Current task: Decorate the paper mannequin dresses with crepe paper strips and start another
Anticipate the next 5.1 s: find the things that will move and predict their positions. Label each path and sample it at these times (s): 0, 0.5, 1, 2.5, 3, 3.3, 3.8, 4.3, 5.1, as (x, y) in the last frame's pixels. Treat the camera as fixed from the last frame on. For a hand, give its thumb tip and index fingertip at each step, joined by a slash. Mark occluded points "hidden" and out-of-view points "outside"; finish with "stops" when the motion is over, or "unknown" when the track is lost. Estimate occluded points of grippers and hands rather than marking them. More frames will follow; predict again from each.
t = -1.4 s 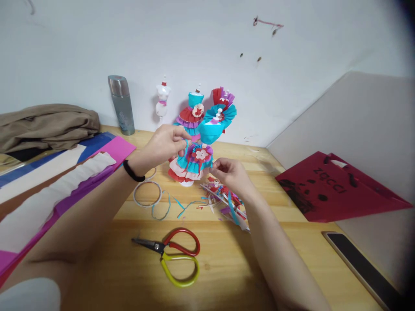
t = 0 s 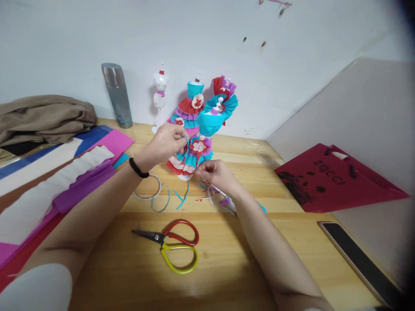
short teal crepe paper strip: (187, 144) (182, 143) (199, 165) hidden hidden hidden hidden hidden hidden
left hand: (183, 144)/(186, 146) (181, 140)/(184, 145) (193, 161)/(193, 169) (194, 133)/(186, 143) (190, 136)/(187, 144) (187, 139)/(185, 146) (183, 149)/(182, 154) (179, 158)/(171, 162) (161, 174)/(153, 177)
right hand: (194, 172)/(198, 178) (206, 163)/(211, 166) (200, 166)/(204, 170) (210, 144)/(206, 146) (203, 143)/(207, 150) (201, 142)/(207, 150) (199, 144)/(206, 150) (200, 144)/(207, 153) (198, 158)/(201, 165)

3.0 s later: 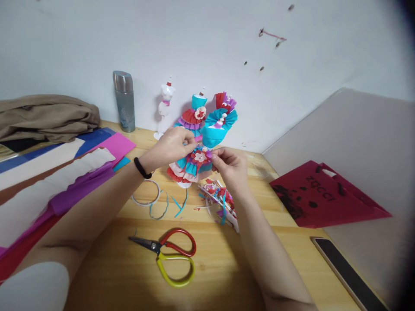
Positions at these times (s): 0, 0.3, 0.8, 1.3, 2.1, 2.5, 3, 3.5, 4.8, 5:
left hand: (194, 144)/(190, 152) (191, 148)/(188, 154) (186, 157)/(185, 162) (182, 165)/(174, 168) (162, 180)/(154, 183) (184, 147)/(185, 149) (200, 153)/(201, 150) (198, 152)/(200, 150) (202, 176)/(204, 149) (201, 172)/(202, 142)
right hand: (207, 153)/(210, 159) (205, 152)/(209, 160) (203, 153)/(209, 160) (204, 154)/(209, 162) (200, 167)/(203, 174) (207, 167)/(208, 175) (201, 164)/(203, 170) (198, 170)/(199, 175) (210, 167)/(215, 181) (211, 168)/(217, 183)

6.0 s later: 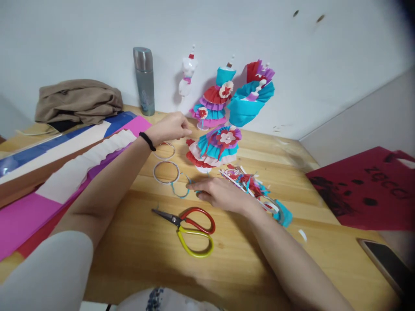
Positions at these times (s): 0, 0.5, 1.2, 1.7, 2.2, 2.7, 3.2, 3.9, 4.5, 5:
crossed teal paper scraps: (191, 184) (198, 183) (207, 182) hidden hidden hidden hidden hidden hidden hidden
left hand: (186, 134)/(181, 139) (176, 116)/(176, 120) (172, 121)/(170, 125) (174, 188)/(173, 189) (170, 187)/(170, 188) (167, 187)/(168, 187) (167, 181)/(168, 187) (164, 179)/(165, 187) (167, 177)/(163, 182) (162, 163)/(157, 170)
right hand: (199, 194)/(188, 192) (207, 194)/(205, 199) (225, 192)/(222, 196) (210, 187)/(208, 191) unknown

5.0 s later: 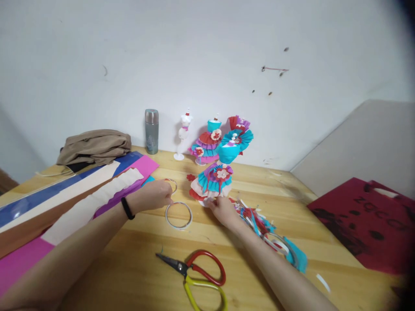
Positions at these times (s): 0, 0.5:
right hand: (208, 201)/(209, 210) (199, 195)/(205, 201)

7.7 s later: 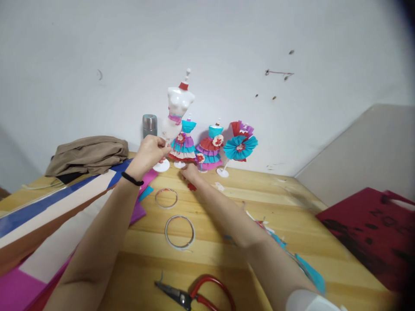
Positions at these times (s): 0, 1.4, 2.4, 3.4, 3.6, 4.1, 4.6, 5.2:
bare white mannequin with pink waistband: (174, 119) (224, 184) (242, 211) (238, 238) (252, 267) (258, 285) (262, 289) (259, 282)
left hand: (170, 150)/(169, 153) (225, 209)/(219, 176) (257, 231)/(245, 214) (258, 244)/(247, 232) (265, 273)/(256, 248) (271, 302)/(266, 261) (280, 306)/(269, 277) (274, 300)/(265, 252)
right hand: (177, 167)/(180, 166) (206, 223)/(209, 227) (244, 239)/(229, 203) (227, 257)/(227, 225) (253, 261)/(249, 258) (264, 250)/(282, 274) (277, 242)/(273, 254) (274, 297)/(275, 304)

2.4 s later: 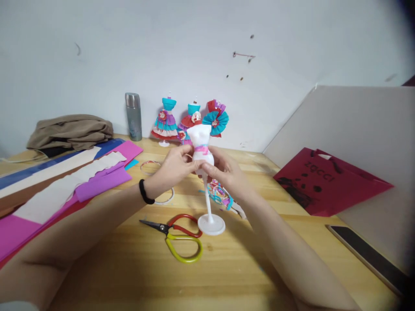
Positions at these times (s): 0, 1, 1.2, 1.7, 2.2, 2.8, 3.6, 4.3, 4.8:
bare white mannequin with pink waistband: (202, 151) (199, 170) (204, 180) (207, 188) (211, 193) (206, 181) (205, 174) (228, 142) (208, 151)
left hand: (211, 161)/(206, 156) (206, 160)/(204, 163) (208, 173)/(209, 171) (209, 185)/(215, 176) (217, 192)/(217, 187) (209, 181)/(213, 169) (215, 175)/(206, 163) (174, 130)/(170, 139) (114, 68)/(141, 114)
right hand: (201, 164)/(195, 150) (193, 188)/(194, 167) (205, 175)/(205, 180) (213, 168)/(222, 179) (223, 165)/(219, 172) (213, 186)/(214, 190) (196, 189)/(204, 178) (218, 151)/(230, 153) (195, 165)/(203, 158)

